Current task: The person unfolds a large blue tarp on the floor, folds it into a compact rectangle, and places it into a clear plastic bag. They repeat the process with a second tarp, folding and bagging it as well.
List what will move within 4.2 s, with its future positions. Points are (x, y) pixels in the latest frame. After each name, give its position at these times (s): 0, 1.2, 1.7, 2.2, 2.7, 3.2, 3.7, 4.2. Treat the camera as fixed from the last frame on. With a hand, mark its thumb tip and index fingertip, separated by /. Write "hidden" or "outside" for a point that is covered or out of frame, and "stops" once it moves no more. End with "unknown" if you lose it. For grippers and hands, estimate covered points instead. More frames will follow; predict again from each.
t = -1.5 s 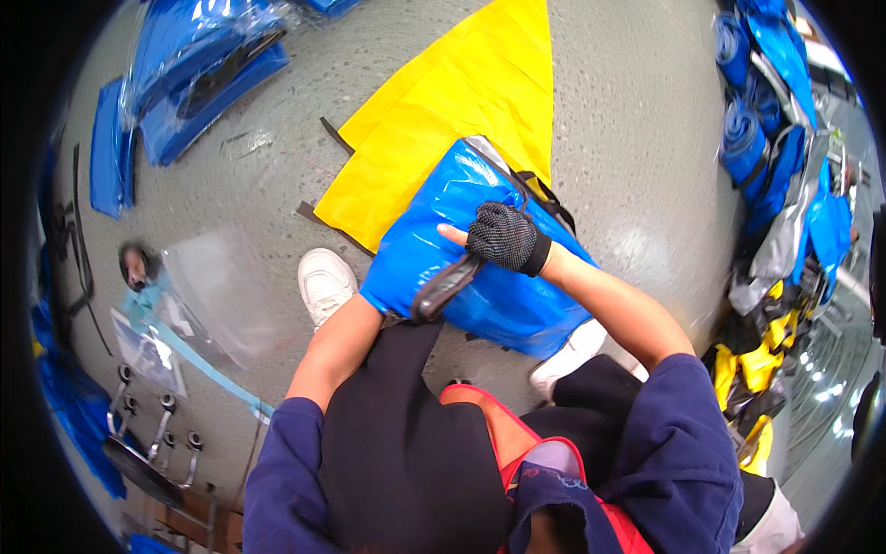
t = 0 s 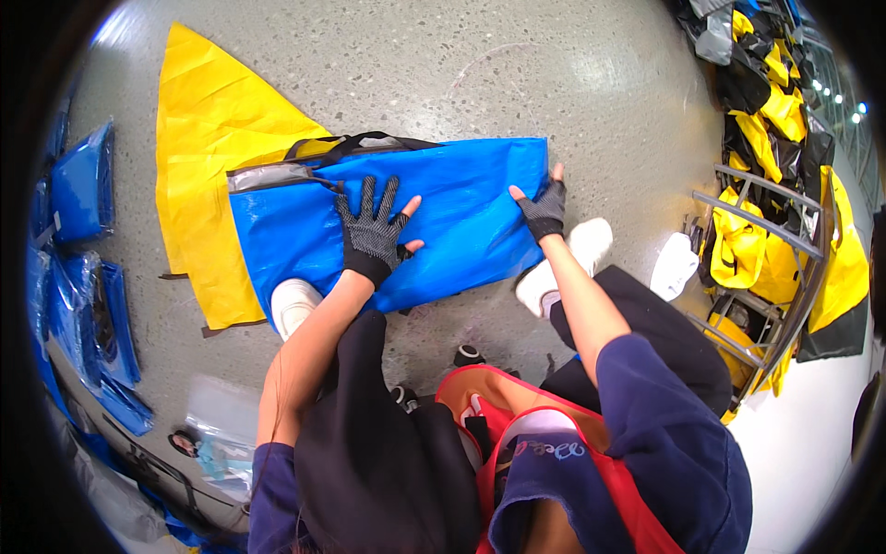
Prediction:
small folded blue tarp: (401, 222) (355, 233) (349, 243) (301, 236) (286, 256) (289, 254) (270, 274) (301, 288)
left hand: (423, 242)/(419, 196) (374, 207)/(322, 174) (371, 185)/(334, 158) (244, 287)/(261, 265) (288, 316)/(247, 284) (284, 313)/(255, 297) (358, 329)/(355, 312) (297, 244)/(273, 216)
right hand: (513, 188)/(550, 165) (374, 278)/(379, 226) (398, 278)/(416, 247) (251, 288)/(261, 275) (266, 253)/(253, 202) (251, 265)/(238, 219) (304, 263)/(298, 220) (331, 279)/(353, 228)

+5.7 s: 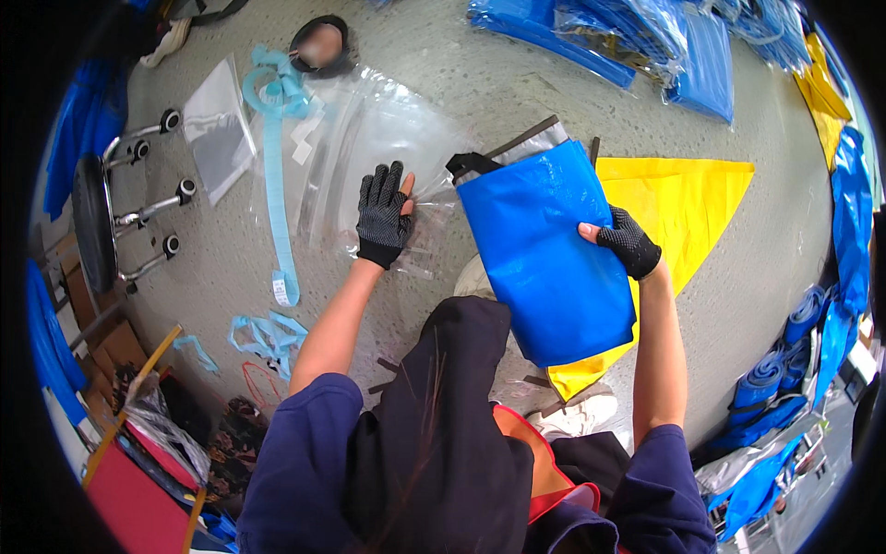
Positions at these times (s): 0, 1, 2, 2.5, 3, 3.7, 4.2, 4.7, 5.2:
small folded blue tarp: (547, 247) (513, 257) (493, 287) (497, 281) (506, 281) (506, 285) (542, 292) outside outside
clear plastic bag: (388, 159) (377, 160) (394, 150) (392, 152) (395, 156) (407, 158) (549, 135) outside outside
left hand: (410, 198)/(412, 173) (402, 184)/(403, 160) (402, 166)/(400, 167) (419, 170)/(414, 166) (443, 193)/(441, 187) (459, 200)/(455, 193) (445, 237)/(414, 206) outside/(706, 500) outside/(654, 542)
right hand: (587, 228)/(577, 212) (522, 226)/(521, 207) (449, 220)/(481, 183) (452, 207)/(468, 170) (463, 201)/(486, 185) (465, 205)/(495, 189) (603, 246)/(591, 209) (656, 550)/(683, 515) outside/(597, 549)

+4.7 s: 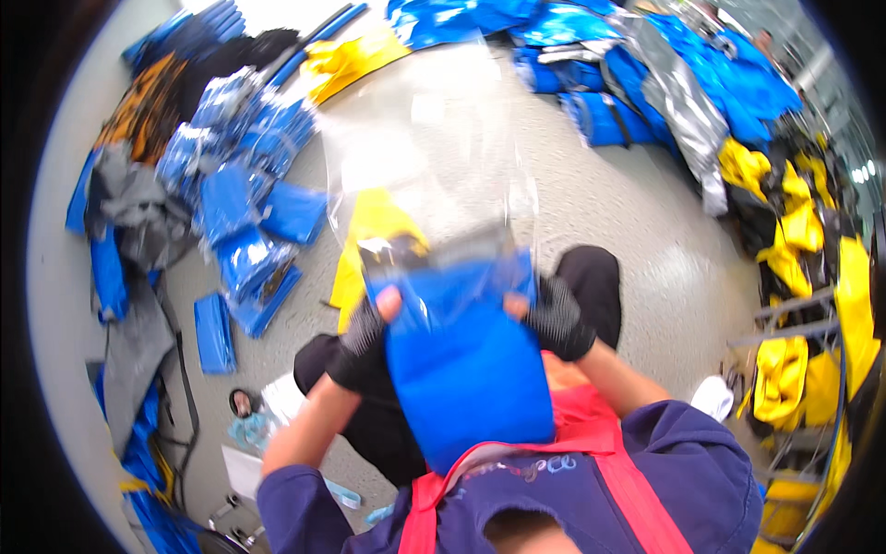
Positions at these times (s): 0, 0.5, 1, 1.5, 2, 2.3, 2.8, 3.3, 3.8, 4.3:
small folded blue tarp: (464, 346) (547, 369) (548, 364) (581, 263) (615, 325) (614, 285) (714, 297) (541, 359) (536, 324) (529, 315)
clear plastic bag: (429, 180) (545, 334) (547, 357) (576, 262) (592, 328) (583, 281) (645, 282) (544, 351) (534, 321) (529, 311)
left hand: (392, 296)/(416, 279) (509, 359)/(500, 312) (494, 359)/(491, 326) (553, 348)/(547, 319) (560, 324)/(527, 266) (525, 279)/(462, 218) (438, 211)/(462, 208) (448, 244)/(456, 255) (447, 242)/(458, 244) (427, 236)/(439, 240)
right hand: (502, 310)/(504, 274) (582, 406)/(567, 363) (587, 388)/(570, 371) (689, 288)/(661, 241) (675, 297)/(677, 174) (670, 197)/(640, 205) (743, 166)/(706, 177) (541, 247)/(540, 237) (469, 242)/(463, 239) (623, 101)/(613, 108)

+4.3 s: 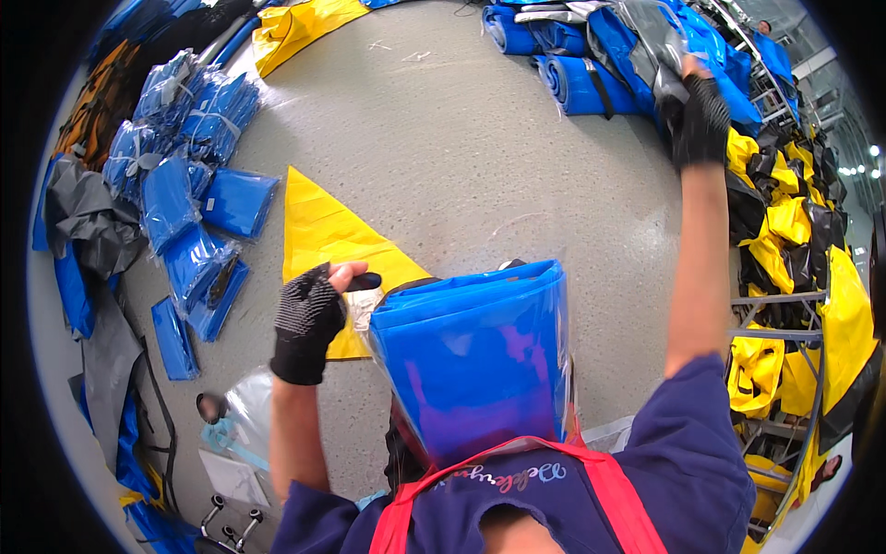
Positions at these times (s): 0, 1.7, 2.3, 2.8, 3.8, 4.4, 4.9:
small folded blue tarp: (473, 357) (493, 365) (481, 355) (497, 372) (442, 322) (456, 345) (475, 339)
clear plastic bag: (473, 353) (498, 360) (491, 350) (503, 373) (443, 326) (457, 345) (479, 341)
left hand: (345, 267)/(364, 263) (329, 294)/(358, 277) (371, 341)/(382, 345) (473, 272)/(459, 258) (418, 382)/(407, 338) (406, 316)/(321, 274) (468, 303)/(472, 261)
right hand: (617, 83)/(600, 89) (584, 234)/(562, 237) (580, 304)/(566, 308) (526, 265)/(525, 254) (504, 297)/(495, 247) (522, 372)/(527, 308) (487, 250)/(481, 228)

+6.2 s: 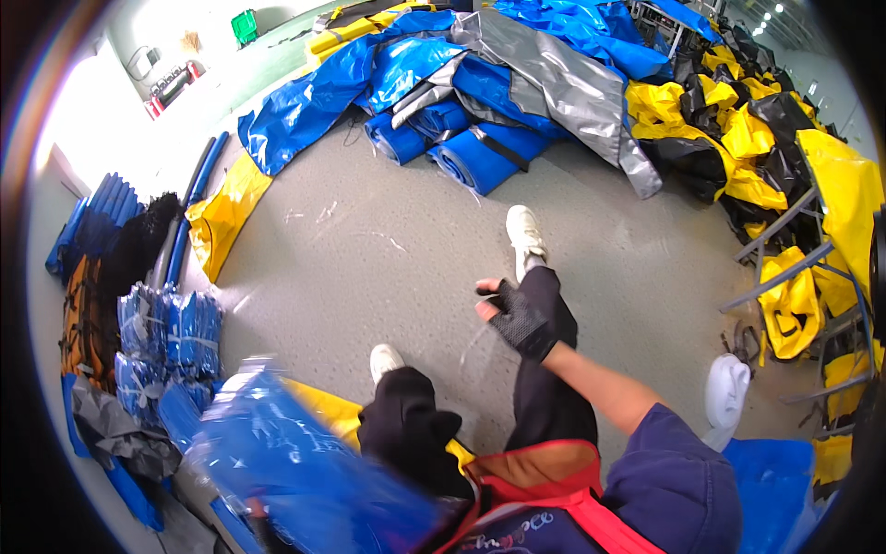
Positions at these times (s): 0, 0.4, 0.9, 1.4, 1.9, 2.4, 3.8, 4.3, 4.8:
small folded blue tarp: (305, 471) hidden hidden hidden hidden hidden hidden (241, 532) (241, 532)
clear plastic bag: (305, 471) hidden hidden hidden hidden hidden hidden (241, 532) (241, 532)
large blue and silver tarp: (561, 80) (561, 80) (547, 72) (540, 39) (544, 144) (575, 173) (438, 158) (431, 281) (534, 340)
left hand: (346, 481)/(347, 468) (340, 366)/(347, 363) (272, 401)/(284, 401) (395, 175)/(407, 186) (296, 242)/(310, 241) (337, 277)/(340, 291) (222, 373)/(184, 343) (460, 460)/(458, 432) (241, 538)/(213, 510)
right hand: (479, 310)/(480, 290) (520, 237)/(523, 241) (525, 138)/(534, 118) (483, 209)/(463, 210) (667, 179)/(674, 168) (536, 354)/(522, 350) (419, 318)/(378, 259) (509, 355)/(509, 347) (565, 267)/(557, 272)

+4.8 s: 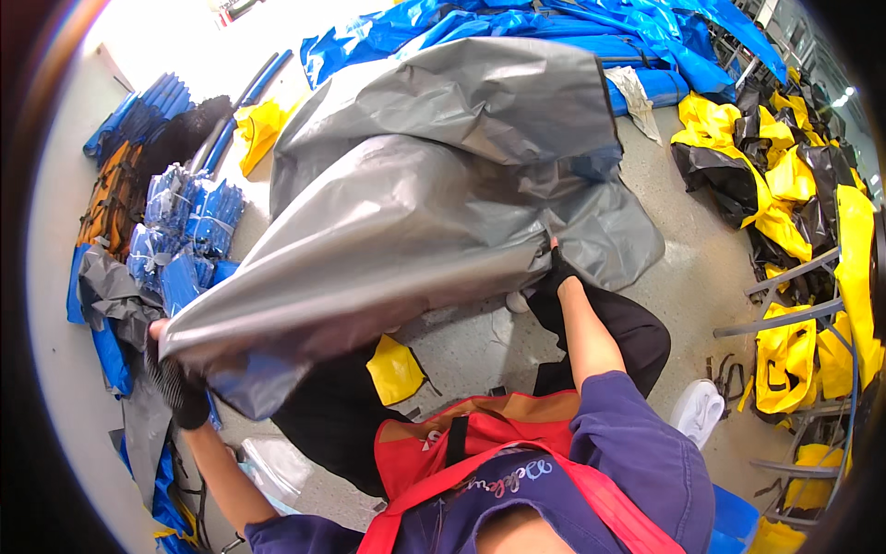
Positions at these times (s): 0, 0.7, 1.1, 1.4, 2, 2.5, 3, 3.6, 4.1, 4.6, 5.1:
large blue and silver tarp: (443, 208) (543, 291) (442, 227) (432, 252) (444, 242) (428, 263) (502, 248) (521, 253) (501, 274) (448, 280) (381, 286)
left hand: (179, 357)/(169, 332) (461, 203)/(454, 174) (354, 338)/(364, 319) (210, 394)/(202, 382) (254, 367)/(241, 367) (170, 363)/(164, 374) (370, 343)/(368, 309) (428, 407)/(435, 383) (430, 448)/(422, 428) (273, 303)/(259, 299) (287, 351)/(290, 357)
right hand: (558, 226)/(552, 231) (816, 372)/(819, 372) (489, 44)/(510, 13) (597, 177)/(604, 149) (611, 265)/(620, 270) (698, 227)/(701, 228) (671, 293)/(678, 289) (648, 269)/(661, 277) (666, 322)/(681, 317) (512, 224)/(495, 209) (455, 151)/(457, 149)

